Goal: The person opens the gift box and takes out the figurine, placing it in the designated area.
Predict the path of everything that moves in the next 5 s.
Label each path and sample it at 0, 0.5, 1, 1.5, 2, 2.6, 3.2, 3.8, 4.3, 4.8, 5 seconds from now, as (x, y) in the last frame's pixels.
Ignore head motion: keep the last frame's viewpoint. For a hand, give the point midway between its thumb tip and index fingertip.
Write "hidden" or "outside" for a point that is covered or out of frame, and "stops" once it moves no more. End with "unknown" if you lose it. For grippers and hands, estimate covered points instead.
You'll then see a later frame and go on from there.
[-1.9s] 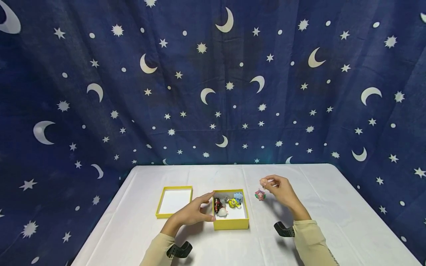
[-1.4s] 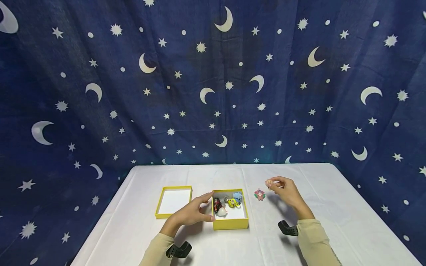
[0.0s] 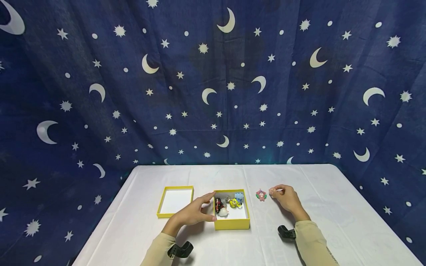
right hand: (275, 192) (275, 192) (276, 193) (278, 192) (277, 187) (271, 184) (260, 187) (249, 190) (237, 199) (230, 205) (227, 207)

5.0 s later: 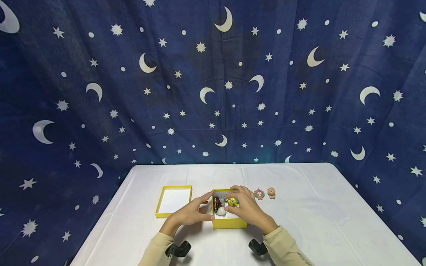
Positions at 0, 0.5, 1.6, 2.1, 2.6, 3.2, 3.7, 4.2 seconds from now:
white and pink figurine: (221, 211) (221, 211) (221, 212) (222, 211) (224, 207) (230, 195) (239, 185) (248, 180)
right hand: (226, 206) (223, 209) (224, 213) (224, 213) (226, 209) (233, 195) (243, 187) (251, 182)

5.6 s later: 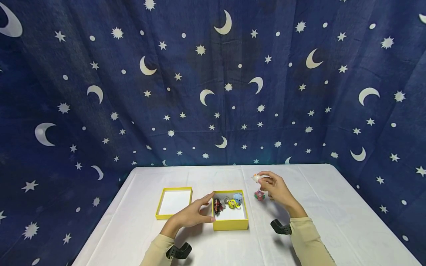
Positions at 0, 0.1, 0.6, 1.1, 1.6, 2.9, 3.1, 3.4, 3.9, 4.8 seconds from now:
white and pink figurine: (256, 178) (257, 178) (264, 178) (273, 178) (279, 181) (282, 191) (281, 191) (281, 191) (281, 192) hidden
right hand: (259, 179) (260, 178) (266, 180) (275, 179) (281, 183) (285, 193) (285, 194) (285, 194) (285, 193) (277, 183)

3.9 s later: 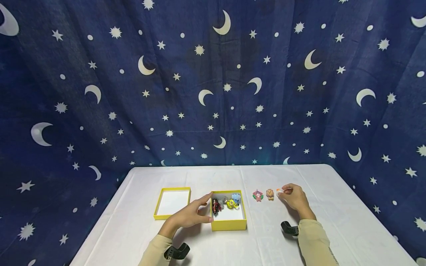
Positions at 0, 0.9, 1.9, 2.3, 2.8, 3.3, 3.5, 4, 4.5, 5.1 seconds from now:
right hand: (284, 193) (275, 184) (258, 185) (252, 187) (241, 193) (232, 199) (230, 200) (225, 202) (219, 206) (217, 209)

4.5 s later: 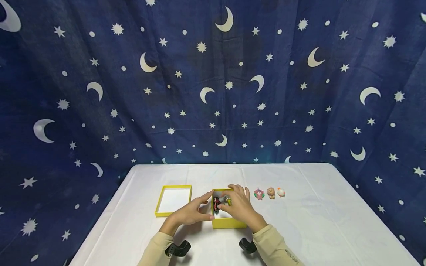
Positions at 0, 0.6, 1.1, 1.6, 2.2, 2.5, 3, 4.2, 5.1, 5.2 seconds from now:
black and red figurine: (216, 204) (216, 204) (216, 204) (217, 203) (219, 203) (221, 202) (224, 198) (241, 180) (260, 177) (262, 176)
right hand: (220, 204) (218, 207) (219, 209) (220, 208) (220, 206) (221, 203) (226, 197) (245, 180) (265, 177) (267, 176)

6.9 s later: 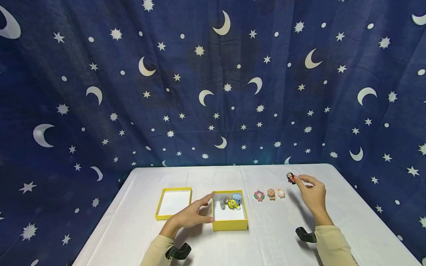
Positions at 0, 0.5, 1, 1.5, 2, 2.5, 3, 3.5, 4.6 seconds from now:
black and red figurine: (292, 178) (294, 180) (294, 180) (292, 183) (291, 186) (291, 189) (290, 191) stops
right hand: (300, 178) (302, 179) (302, 180) (301, 182) (300, 185) (300, 188) (299, 190) (300, 192) (301, 194)

